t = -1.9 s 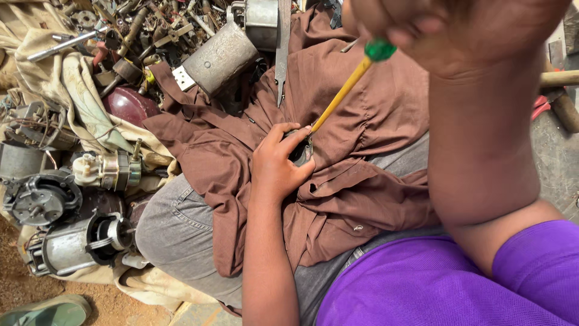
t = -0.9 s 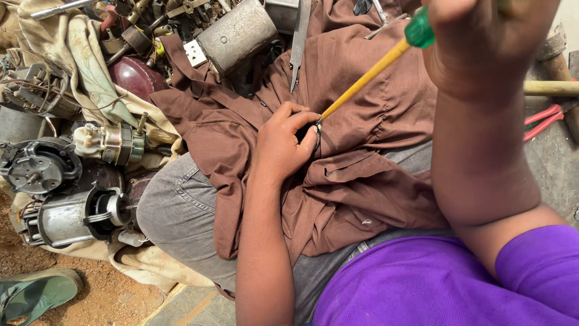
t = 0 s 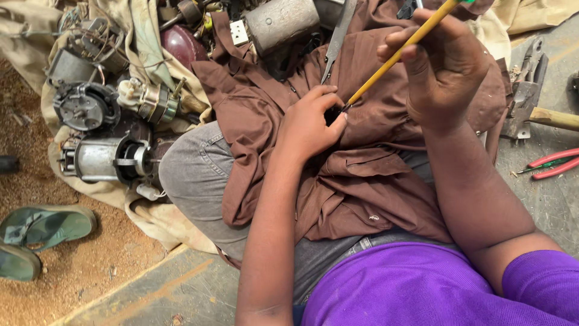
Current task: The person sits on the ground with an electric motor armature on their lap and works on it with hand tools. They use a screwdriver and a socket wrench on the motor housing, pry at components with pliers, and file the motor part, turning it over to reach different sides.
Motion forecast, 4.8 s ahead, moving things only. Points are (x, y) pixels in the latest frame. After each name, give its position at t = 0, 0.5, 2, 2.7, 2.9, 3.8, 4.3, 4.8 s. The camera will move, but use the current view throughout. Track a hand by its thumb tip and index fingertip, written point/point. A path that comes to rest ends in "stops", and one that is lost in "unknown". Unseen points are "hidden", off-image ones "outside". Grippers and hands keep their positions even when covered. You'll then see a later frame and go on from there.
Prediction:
yellow screwdriver with green handle: (412, 42) (408, 47) (405, 39) (411, 32) (400, 29) (354, 10) (353, 14) (375, 5)
right hand: (408, 52)/(418, 20) (387, 76)/(389, 48) (379, 71)/(383, 37) (376, 61)/(395, 26) (386, 60)/(396, 25) (337, 66)/(348, 40) (343, 73)/(356, 51) (374, 33)/(373, 28)

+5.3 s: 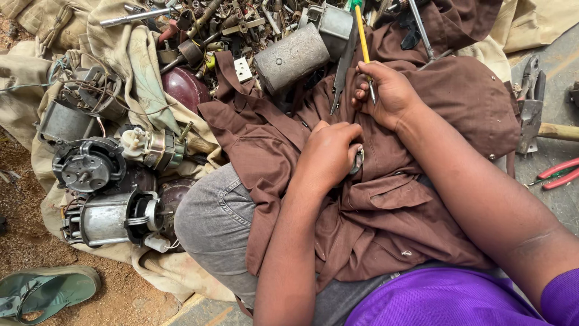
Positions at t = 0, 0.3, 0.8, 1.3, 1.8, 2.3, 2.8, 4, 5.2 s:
right hand: (362, 63)/(363, 70) (355, 67)/(355, 75) (351, 68)/(354, 76) (350, 68)/(355, 76) stops

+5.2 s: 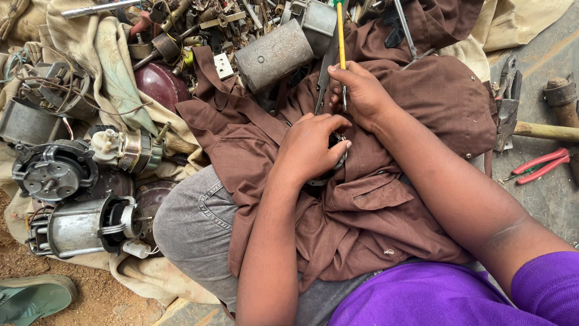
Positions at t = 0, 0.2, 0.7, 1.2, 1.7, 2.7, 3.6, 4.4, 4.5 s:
yellow screwdriver with green handle: (341, 38) (342, 40) (341, 39) (342, 42) (341, 42) (332, 52) (343, 33) outside (567, 98)
round hollow motor stator: (336, 150) (336, 155) (338, 147) (338, 145) (339, 152) (295, 152) (320, 141) (320, 147) (320, 146)
left hand: (350, 144)/(345, 132) (349, 144)/(339, 133) (352, 141)/(346, 121) (354, 138)/(352, 109) (353, 136)/(354, 118) (358, 127)/(357, 105) (332, 162)/(304, 118) (329, 161)/(318, 121) (330, 157)/(319, 121)
right hand: (331, 68)/(335, 72) (332, 68)/(335, 72) (331, 67)/(335, 72) (331, 66)/(335, 72) (330, 66)/(334, 72) (320, 97)/(319, 92) (335, 72)/(334, 72) outside unknown

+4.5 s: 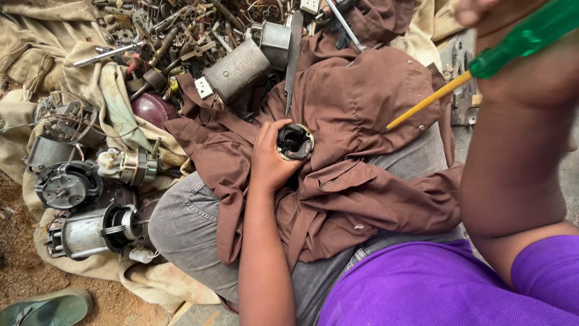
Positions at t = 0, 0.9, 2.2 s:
yellow screwdriver with green handle: (471, 55) (363, 98) (364, 66)
left hand: (307, 153)/(290, 121) (312, 157)/(295, 123) (313, 158)/(307, 122)

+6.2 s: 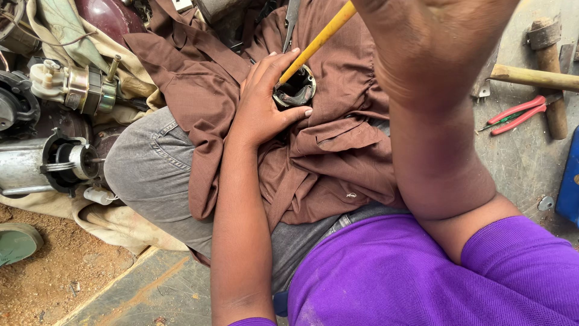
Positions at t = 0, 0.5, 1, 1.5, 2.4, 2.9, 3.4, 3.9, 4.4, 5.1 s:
yellow screwdriver with green handle: (342, 16) (307, 17) (287, 63) (306, 45) (307, 26) (312, 14) (313, 17) (310, 18) (306, 25) (304, 34)
round hollow motor stator: (293, 90) (289, 91) (275, 104) (272, 101) (275, 99) (279, 91) stops
left hand: (308, 116)/(296, 54) (308, 111)/(275, 48) (290, 112)/(251, 69) (281, 116)/(257, 81) (281, 115)/(261, 84) (284, 118)/(261, 85) (286, 118)/(261, 82) (286, 119)/(261, 82) (286, 119)/(261, 82) (289, 123)/(260, 76)
right hand: outside (269, 42)/outside (285, 71)/(273, 38) (294, 68)/(309, 11) (284, 58)/(302, 18) (300, 39)/outside (303, 40)/outside (305, 31)/outside (316, 23)/(314, 6) (314, 24)/outside

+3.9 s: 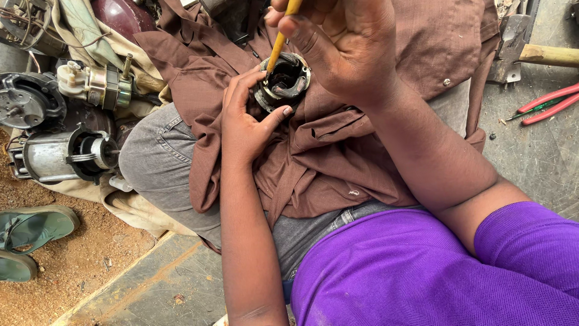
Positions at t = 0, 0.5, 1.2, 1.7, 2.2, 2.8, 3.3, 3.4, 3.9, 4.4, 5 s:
yellow screwdriver with green handle: (292, 9) (288, 16) (289, 26) (309, 0) outside outside outside outside outside outside outside
right hand: (289, 23)/outside (299, 14)/outside (299, 14)/outside (292, 29)/outside (295, 17)/outside (307, 13)/outside (311, 9)/outside (302, 22)/outside (295, 23)/outside (295, 24)/outside (301, 19)/outside

